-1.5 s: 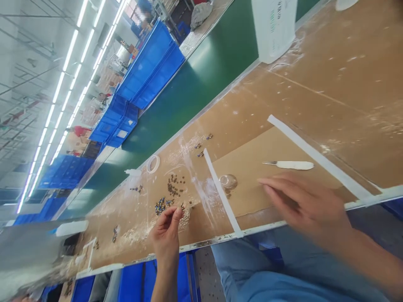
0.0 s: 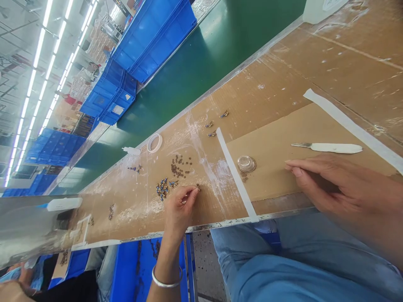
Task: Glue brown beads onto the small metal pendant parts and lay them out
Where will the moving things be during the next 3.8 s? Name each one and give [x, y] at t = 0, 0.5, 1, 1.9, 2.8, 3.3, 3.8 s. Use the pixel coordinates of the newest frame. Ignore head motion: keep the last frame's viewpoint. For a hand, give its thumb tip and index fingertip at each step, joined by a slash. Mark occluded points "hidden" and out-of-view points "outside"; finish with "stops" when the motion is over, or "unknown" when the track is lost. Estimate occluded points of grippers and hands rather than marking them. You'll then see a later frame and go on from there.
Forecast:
small metal pendant part: [198, 187] [198, 186] [198, 186] [230, 224] [234, 235] [234, 237] [239, 259]
left hand: [197, 190]/[199, 192] [197, 190]/[199, 192] [198, 190]/[200, 192] [227, 228]/[227, 228] [230, 229]/[235, 238] [239, 245]/[239, 242] [239, 269]/[254, 268]
right hand: [295, 171]/[286, 163] [296, 170]/[285, 162] [296, 169]/[286, 162] [241, 226]/[229, 223] [247, 232]/[233, 229] [242, 233]/[235, 233] [252, 245]/[241, 246]

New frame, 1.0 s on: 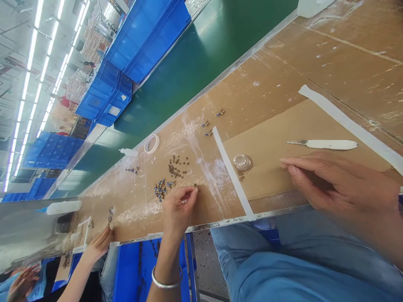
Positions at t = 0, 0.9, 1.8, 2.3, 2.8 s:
small metal pendant part: [196, 186] [226, 225] [229, 237] [229, 238] [232, 261]
left hand: [195, 190]/[197, 192] [223, 229]/[223, 229] [226, 230]/[231, 239] [235, 245]/[235, 243] [234, 270]/[248, 270]
right hand: [292, 168]/[282, 161] [237, 227]/[224, 224] [243, 232]/[228, 230] [238, 234]/[231, 234] [248, 246]/[236, 247]

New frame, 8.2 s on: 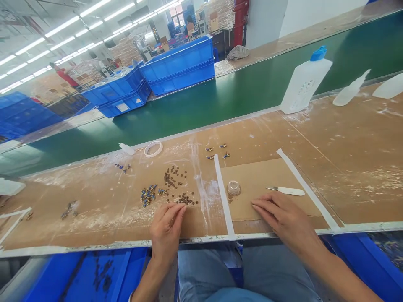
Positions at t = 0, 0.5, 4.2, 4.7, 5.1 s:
small metal pendant part: hidden hidden hidden [140, 197] [152, 195]
left hand: [182, 208]/[185, 205] [166, 216]/[170, 213] [136, 198]/[145, 196] [135, 196]/[138, 197] [146, 193]/[148, 192]
right hand: [260, 203]/[256, 203] [196, 213]/[196, 220] unknown

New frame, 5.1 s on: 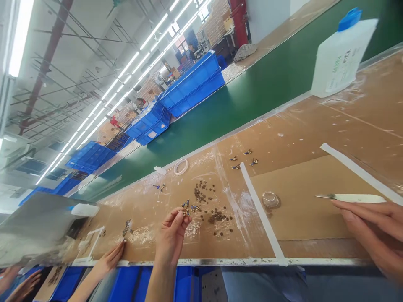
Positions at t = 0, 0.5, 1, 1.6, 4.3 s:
small metal pendant part: [186, 212] [241, 199] [261, 192] [257, 193] [220, 241]
left hand: [181, 212]/[183, 209] [242, 202]/[237, 198] [264, 195]/[264, 192] [260, 198]/[255, 193] [219, 240]/[215, 238]

